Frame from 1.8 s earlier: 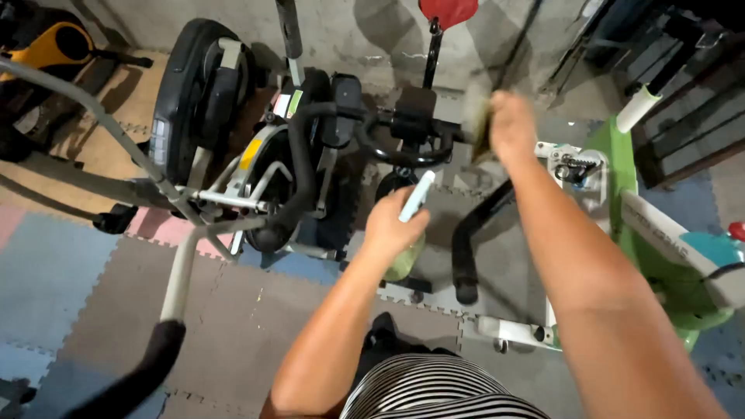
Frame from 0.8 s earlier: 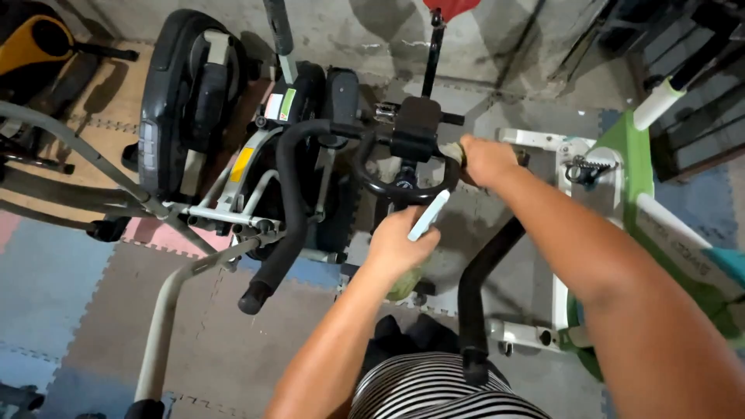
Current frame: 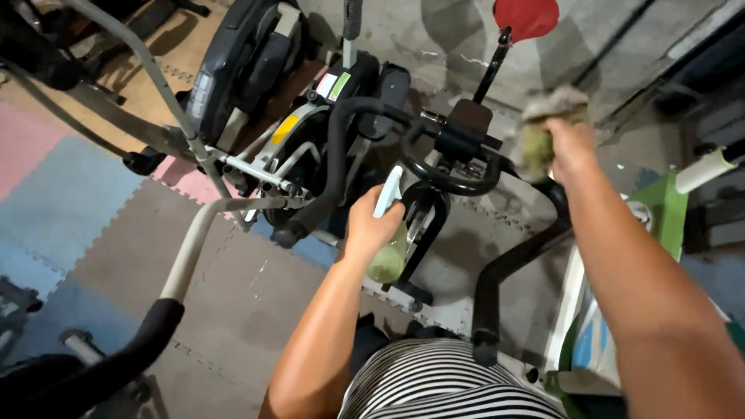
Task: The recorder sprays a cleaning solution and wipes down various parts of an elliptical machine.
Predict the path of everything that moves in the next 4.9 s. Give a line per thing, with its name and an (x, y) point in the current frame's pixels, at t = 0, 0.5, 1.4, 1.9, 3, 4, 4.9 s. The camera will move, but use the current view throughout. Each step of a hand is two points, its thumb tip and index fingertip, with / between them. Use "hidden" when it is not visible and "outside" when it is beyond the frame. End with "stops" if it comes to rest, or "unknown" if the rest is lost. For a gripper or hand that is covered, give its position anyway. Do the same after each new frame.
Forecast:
green spray bottle with white trigger: (388, 236) (384, 235) (385, 225) (389, 212) (399, 221) (419, 232) (416, 229)
yellow-green cleaning cloth: (540, 130) (401, 165) (403, 175) (442, 211) (442, 156) (449, 146) (432, 151)
left hand: (398, 204)/(391, 186) (395, 204)/(390, 183) (400, 226)/(405, 204) (397, 212)/(400, 173) (403, 196)/(402, 181) (435, 207)/(432, 188) (430, 205)/(426, 183)
right hand: (547, 126)/(549, 123) (416, 187)/(407, 149) (445, 219)/(410, 193) (460, 233)/(445, 189) (443, 170)/(437, 150) (456, 137)/(459, 133) (435, 156)/(434, 129)

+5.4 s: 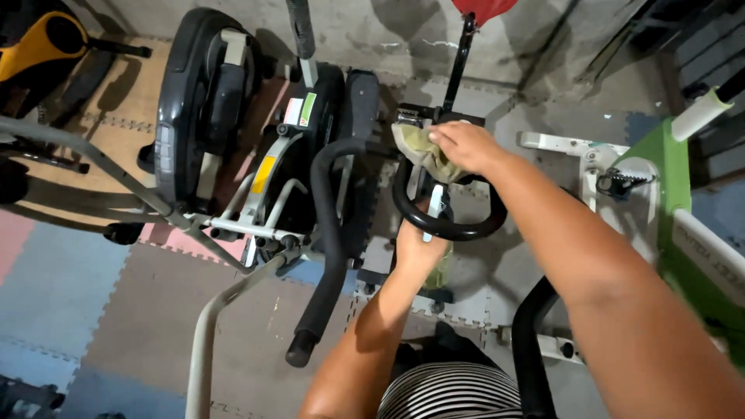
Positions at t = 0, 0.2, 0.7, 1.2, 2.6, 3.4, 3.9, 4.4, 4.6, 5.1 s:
green spray bottle with white trigger: (435, 250) (441, 249) (444, 272) (401, 268) (331, 240) (335, 266) (337, 258) (341, 271) (337, 287) (341, 287)
yellow-green cleaning cloth: (424, 149) (450, 149) (449, 141) (455, 118) (337, 146) (383, 146) (353, 171) (348, 152) (348, 169) (372, 225)
left hand: (446, 223)/(435, 199) (448, 223)/(437, 198) (452, 244)/(445, 213) (402, 239)/(393, 222) (343, 228)/(331, 215) (321, 242)/(304, 226) (331, 230)/(316, 213) (338, 245)/(320, 227) (329, 257)/(314, 237) (338, 254)/(326, 235)
right hand: (433, 137)/(431, 130) (468, 153)/(464, 148) (451, 136)/(451, 117) (464, 112)/(465, 107) (329, 163)/(343, 128) (389, 129)/(387, 145) (334, 160)/(353, 170) (339, 168)/(356, 167) (342, 160)/(339, 168) (377, 211)/(358, 225)

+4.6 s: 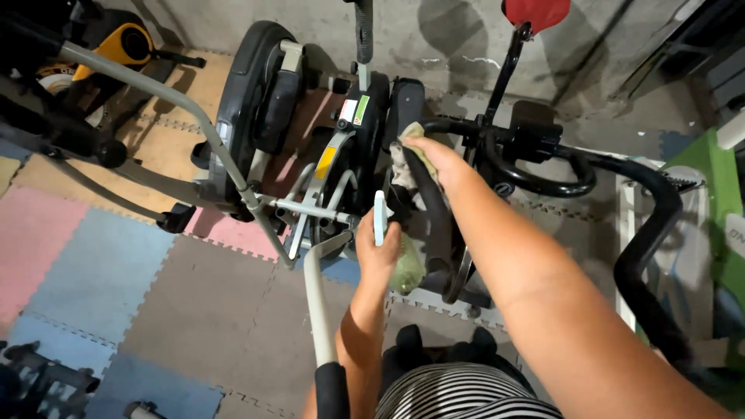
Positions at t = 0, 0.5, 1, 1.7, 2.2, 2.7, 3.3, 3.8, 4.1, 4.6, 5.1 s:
green spray bottle with white trigger: (399, 254) (405, 252) (414, 265) (405, 260) (405, 243) (400, 240) (397, 248) (401, 250) (389, 260) (413, 277) (421, 307)
yellow-green cleaning cloth: (409, 151) (435, 195) (407, 176) (409, 116) (400, 146) (404, 139) (402, 140) (412, 144) (402, 156) (427, 208) (423, 237)
left hand: (394, 224)/(380, 207) (404, 219)/(393, 203) (407, 232)/(392, 215) (403, 234)/(391, 214) (403, 220)/(389, 204) (400, 215)/(384, 199) (396, 222)/(384, 205) (399, 224)/(389, 205) (387, 235)/(375, 218) (409, 249)/(395, 229) (414, 274)/(408, 253)
right hand: (404, 143)/(400, 151) (442, 180)/(423, 194) (412, 192)/(415, 165) (409, 109)/(429, 122) (393, 156)/(396, 150) (395, 176)/(393, 173) (405, 137)/(433, 111) (422, 120)/(408, 137) (423, 125)/(408, 139) (441, 174)/(423, 177) (437, 195)/(433, 208)

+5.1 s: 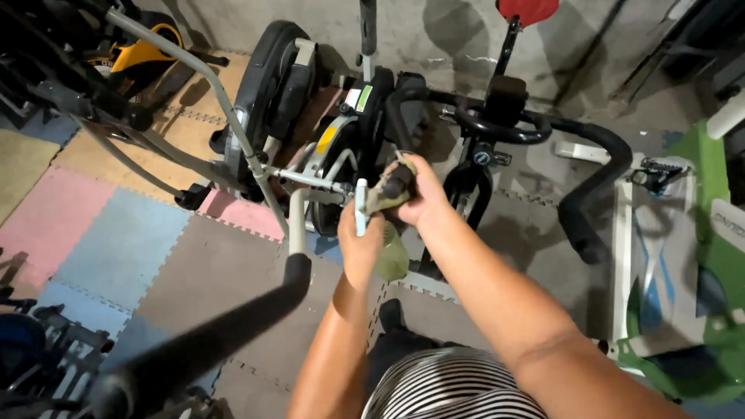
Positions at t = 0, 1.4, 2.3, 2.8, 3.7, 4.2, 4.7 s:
green spray bottle with white trigger: (384, 244) (378, 227) (379, 239) (382, 266) (328, 325) (290, 339) (283, 320)
yellow-green cleaning cloth: (391, 189) (394, 162) (384, 141) (408, 204) (234, 283) (230, 270) (220, 261)
left hand: (378, 215)/(374, 198) (375, 198)/(362, 180) (382, 211)/(373, 190) (386, 239)/(378, 214) (341, 293)/(333, 274) (299, 314)/(292, 282) (286, 293)/(279, 258)
right hand: (404, 152)/(400, 162) (402, 160)/(395, 157) (388, 164)/(379, 125) (399, 168)/(395, 174) (207, 318)/(223, 235) (196, 267)/(207, 232) (193, 247)/(198, 233)

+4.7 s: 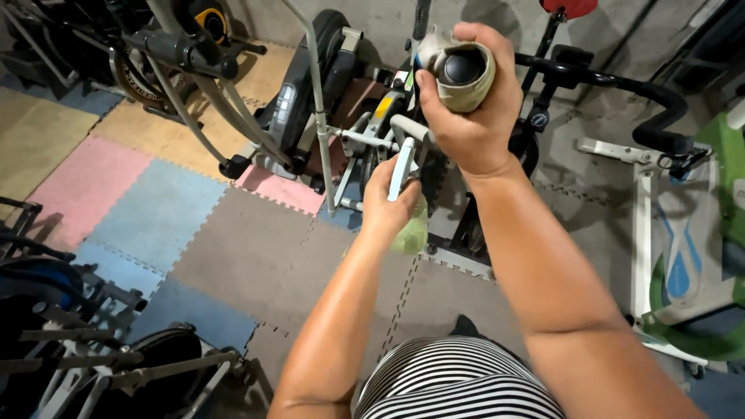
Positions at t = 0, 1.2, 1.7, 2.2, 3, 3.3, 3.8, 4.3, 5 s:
green spray bottle with white trigger: (407, 212) (410, 241) (431, 241) (421, 238) (400, 177) (407, 173) (398, 171) (389, 169) (366, 145)
yellow-green cleaning cloth: (456, 79) (455, 147) (464, 177) (435, 173) (473, 194) (593, 188) (455, 140) (470, 113) (436, 229)
left hand: (416, 185)/(408, 158) (413, 210)/(400, 181) (434, 211)/(421, 186) (424, 206)/(411, 184) (416, 154)/(419, 129) (423, 151)/(425, 127) (411, 146)/(417, 123) (407, 147)/(419, 134) (387, 142)/(409, 130)
right hand: (426, 76)/(464, 42) (463, 141)/(468, 109) (463, 174)/(451, 129) (419, 133)/(409, 146) (478, 165)/(476, 153) (580, 205)/(596, 201) (438, 141)/(463, 133) (442, 113)/(473, 105) (447, 239)/(451, 234)

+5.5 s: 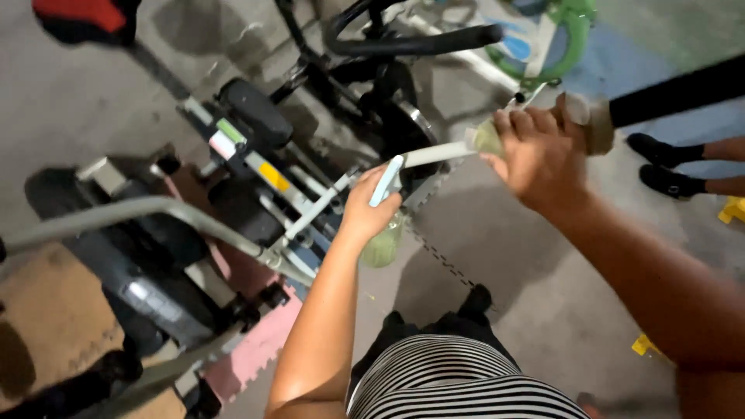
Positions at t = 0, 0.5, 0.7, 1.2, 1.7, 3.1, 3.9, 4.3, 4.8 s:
green spray bottle with white trigger: (382, 226) (370, 235) (378, 231) (383, 246) (378, 252) (357, 246) (342, 239) (339, 260) (333, 255)
yellow-green cleaning cloth: (501, 134) (419, 138) (446, 141) (400, 164) (397, 173) (414, 184) (356, 169) (362, 196) (338, 208)
left hand: (396, 197)/(393, 167) (380, 207)/(374, 186) (385, 204)/(379, 180) (389, 218)/(378, 193) (377, 220)/(367, 202) (358, 219)/(350, 209) (346, 214)/(340, 205) (339, 235)/(333, 230) (328, 234)/(323, 230)
right hand: (490, 162)/(500, 116) (403, 168)/(395, 157) (459, 157)/(448, 131) (413, 166)/(412, 158) (424, 181)/(400, 151) (394, 207)/(394, 195) (359, 153)/(359, 147) (361, 180)/(365, 179) (333, 211)/(342, 189)

